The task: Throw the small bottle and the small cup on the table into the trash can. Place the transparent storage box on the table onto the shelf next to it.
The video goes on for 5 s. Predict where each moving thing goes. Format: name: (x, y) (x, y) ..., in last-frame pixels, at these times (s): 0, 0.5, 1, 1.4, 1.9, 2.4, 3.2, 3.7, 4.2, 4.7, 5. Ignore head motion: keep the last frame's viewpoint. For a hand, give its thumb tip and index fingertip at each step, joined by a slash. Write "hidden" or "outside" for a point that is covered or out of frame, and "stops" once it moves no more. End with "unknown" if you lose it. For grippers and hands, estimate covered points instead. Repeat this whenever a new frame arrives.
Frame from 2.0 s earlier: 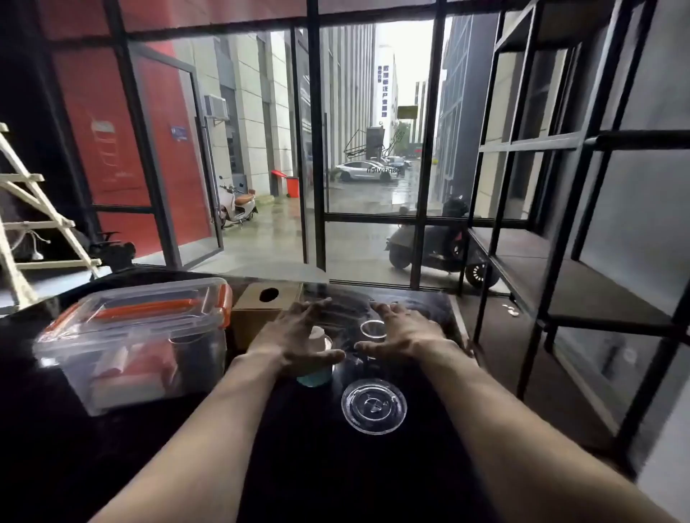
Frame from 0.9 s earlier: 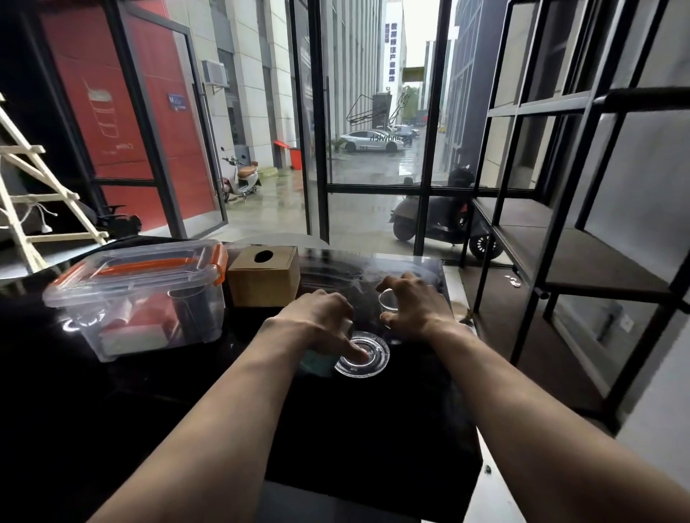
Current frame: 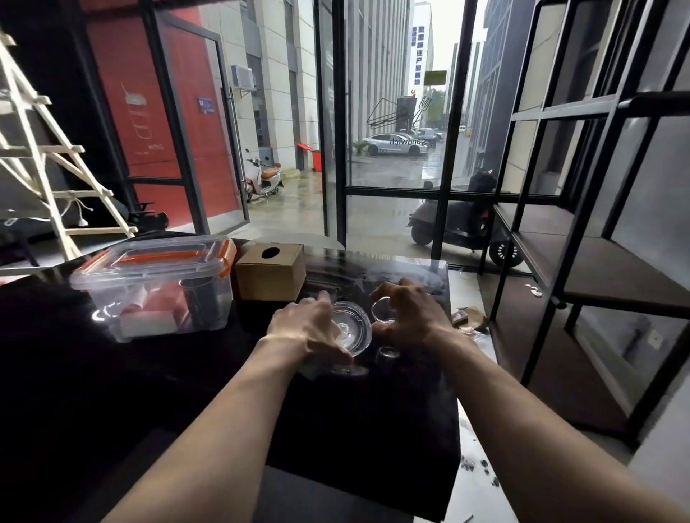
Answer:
small bottle with white cap: (319, 350) (287, 344) (55, 370) outside outside outside outside hidden hidden hidden hidden
small clear plastic cup: (385, 320) (350, 316) (156, 328) (38, 426) (161, 508) outside hidden hidden hidden hidden hidden
round clear plastic lid: (347, 329) (309, 313) (112, 325) outside (124, 520) outside outside hidden hidden hidden hidden
left hand: (349, 353)/(327, 308) (323, 345)/(290, 311) (129, 363)/(76, 315) outside outside outside outside outside outside (137, 517)/(117, 447) (100, 429)/(66, 352)
right hand: (371, 328)/(370, 299) (331, 322)/(324, 302) (136, 318)/(132, 318) (15, 416)/(14, 407) (143, 515)/(144, 516) outside outside outside outside/(190, 516) (157, 503)/(158, 447) (135, 410)/(147, 350)

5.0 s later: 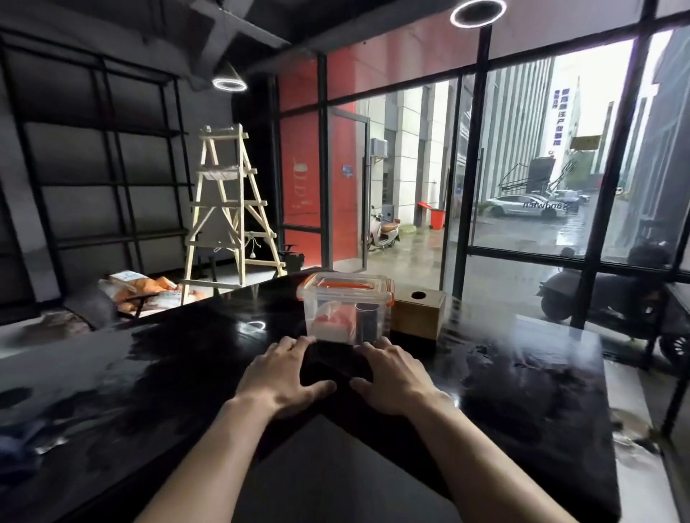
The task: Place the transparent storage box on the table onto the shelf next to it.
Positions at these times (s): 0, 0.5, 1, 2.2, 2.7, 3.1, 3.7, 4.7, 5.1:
clear storage box with orange latches: (346, 307) (346, 307) (346, 307) (546, 322) outside outside outside outside (681, 296)
left hand: (336, 384)/(315, 333) (345, 333)/(320, 289) (324, 274)/(295, 273) (489, 264)/(491, 268) outside outside outside (674, 301)/(664, 300) (654, 279)/(647, 279)
right hand: (350, 380)/(354, 344) (394, 337)/(392, 306) (379, 292)/(400, 293) (657, 310)/(656, 310) outside outside outside outside outside

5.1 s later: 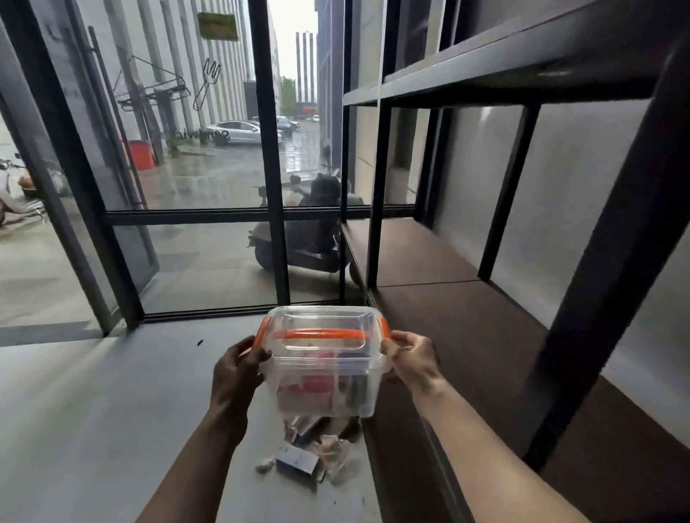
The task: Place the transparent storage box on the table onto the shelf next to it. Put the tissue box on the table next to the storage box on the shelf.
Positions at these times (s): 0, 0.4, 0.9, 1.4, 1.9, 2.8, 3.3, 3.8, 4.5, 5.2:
clear storage box with orange latches: (323, 359) (364, 290) (424, 283) (450, 314) (450, 329) (450, 335) stops
left hand: (267, 346)/(260, 336) (330, 276)/(327, 268) (395, 264)/(397, 258) (423, 290)/(429, 284) (424, 304)/(432, 298) (420, 301)/(424, 293) (411, 305)/(414, 288) (394, 312)/(397, 286) (318, 303)/(317, 282) outside
right hand: (377, 340)/(387, 333) (404, 280)/(408, 281) (457, 283)/(463, 286) (471, 318)/(481, 323) (468, 335)/(474, 346) (457, 325)/(468, 339) (440, 330)/(461, 328) (422, 333)/(446, 322) (346, 312)/(367, 302) (34, 393)/(47, 367)

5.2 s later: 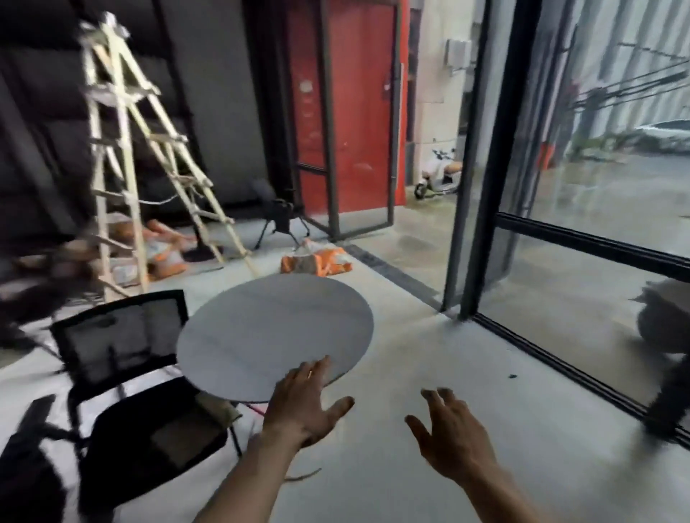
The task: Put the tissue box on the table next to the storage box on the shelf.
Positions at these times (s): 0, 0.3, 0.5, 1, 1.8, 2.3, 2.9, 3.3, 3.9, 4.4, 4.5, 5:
brown tissue box with oval hole: hidden outside outside outside outside outside (66, 330) (416, 343) outside hidden hidden hidden
left hand: (351, 395)/(328, 352) (134, 410)/(105, 363) outside unknown
right hand: (406, 412)/(422, 384) (202, 416)/(223, 380) (11, 457)/(56, 406) unknown

